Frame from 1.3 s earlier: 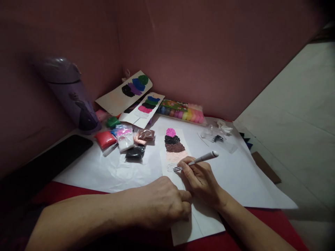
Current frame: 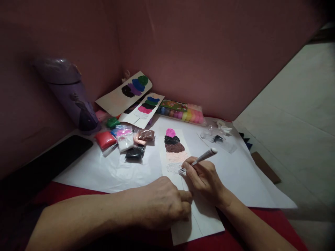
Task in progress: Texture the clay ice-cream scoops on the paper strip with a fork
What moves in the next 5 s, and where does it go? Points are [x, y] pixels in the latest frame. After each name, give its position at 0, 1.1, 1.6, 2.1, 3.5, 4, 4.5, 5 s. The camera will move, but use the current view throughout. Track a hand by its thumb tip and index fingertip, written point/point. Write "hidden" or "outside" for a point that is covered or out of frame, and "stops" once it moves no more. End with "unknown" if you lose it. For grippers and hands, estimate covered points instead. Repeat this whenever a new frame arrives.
metal fork with patterned handle: [198, 160] [219, 156] [216, 140] [203, 150] [196, 151] stops
left hand: [181, 212]/[181, 215] [181, 213]/[181, 216] [181, 213]/[181, 216] [179, 213]/[182, 217] [180, 211]/[182, 217] [179, 211]/[181, 216] [176, 204]/[179, 208] [175, 198]/[177, 203]
right hand: [188, 164]/[188, 174] [198, 154]/[192, 159] [208, 146]/[204, 156] [203, 152]/[204, 156] [201, 154]/[198, 157] [204, 160]/[198, 168] [208, 160]/[201, 165] [206, 156]/[196, 159]

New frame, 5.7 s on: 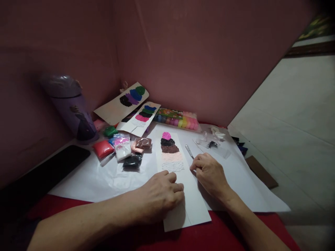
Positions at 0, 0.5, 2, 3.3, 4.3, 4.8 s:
metal fork with patterned handle: [193, 157] [193, 157] [201, 153] [199, 151] stops
left hand: [175, 200]/[177, 202] [194, 250]/[191, 208] [193, 243]/[195, 210] stops
right hand: [199, 166]/[192, 173] [200, 168]/[194, 174] [206, 158]/[203, 158] [189, 153]/[187, 160] stops

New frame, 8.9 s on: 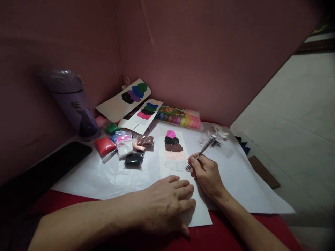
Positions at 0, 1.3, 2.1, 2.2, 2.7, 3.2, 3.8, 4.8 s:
right hand: [191, 157]/[190, 163] [192, 157]/[190, 164] [194, 156]/[192, 163] [195, 156]/[192, 163] [194, 157]/[191, 163] [195, 156]/[193, 163] [192, 157]/[190, 164] [201, 156]/[196, 154]

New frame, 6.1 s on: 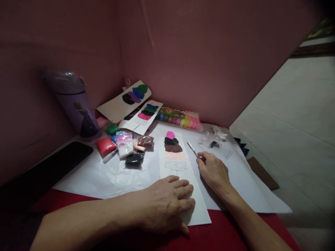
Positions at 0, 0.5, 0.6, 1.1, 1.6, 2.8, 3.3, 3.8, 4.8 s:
left hand: [195, 241]/[195, 209] [194, 241]/[195, 209] [194, 240]/[195, 208] [195, 240]/[194, 209] [194, 241]/[193, 208] [194, 239]/[194, 208] [193, 234]/[195, 209] [194, 236]/[192, 209] [192, 222]/[194, 210]

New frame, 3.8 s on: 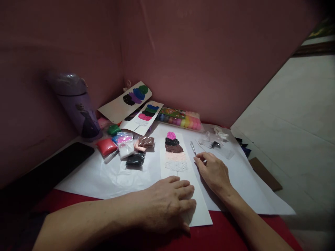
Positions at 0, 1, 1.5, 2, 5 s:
left hand: [195, 237]/[194, 209] [193, 223]/[196, 211] [194, 224]/[196, 210] [192, 219]/[199, 203] unknown
right hand: [197, 157]/[197, 159] [199, 154]/[196, 159] [201, 155]/[199, 160] outside unknown

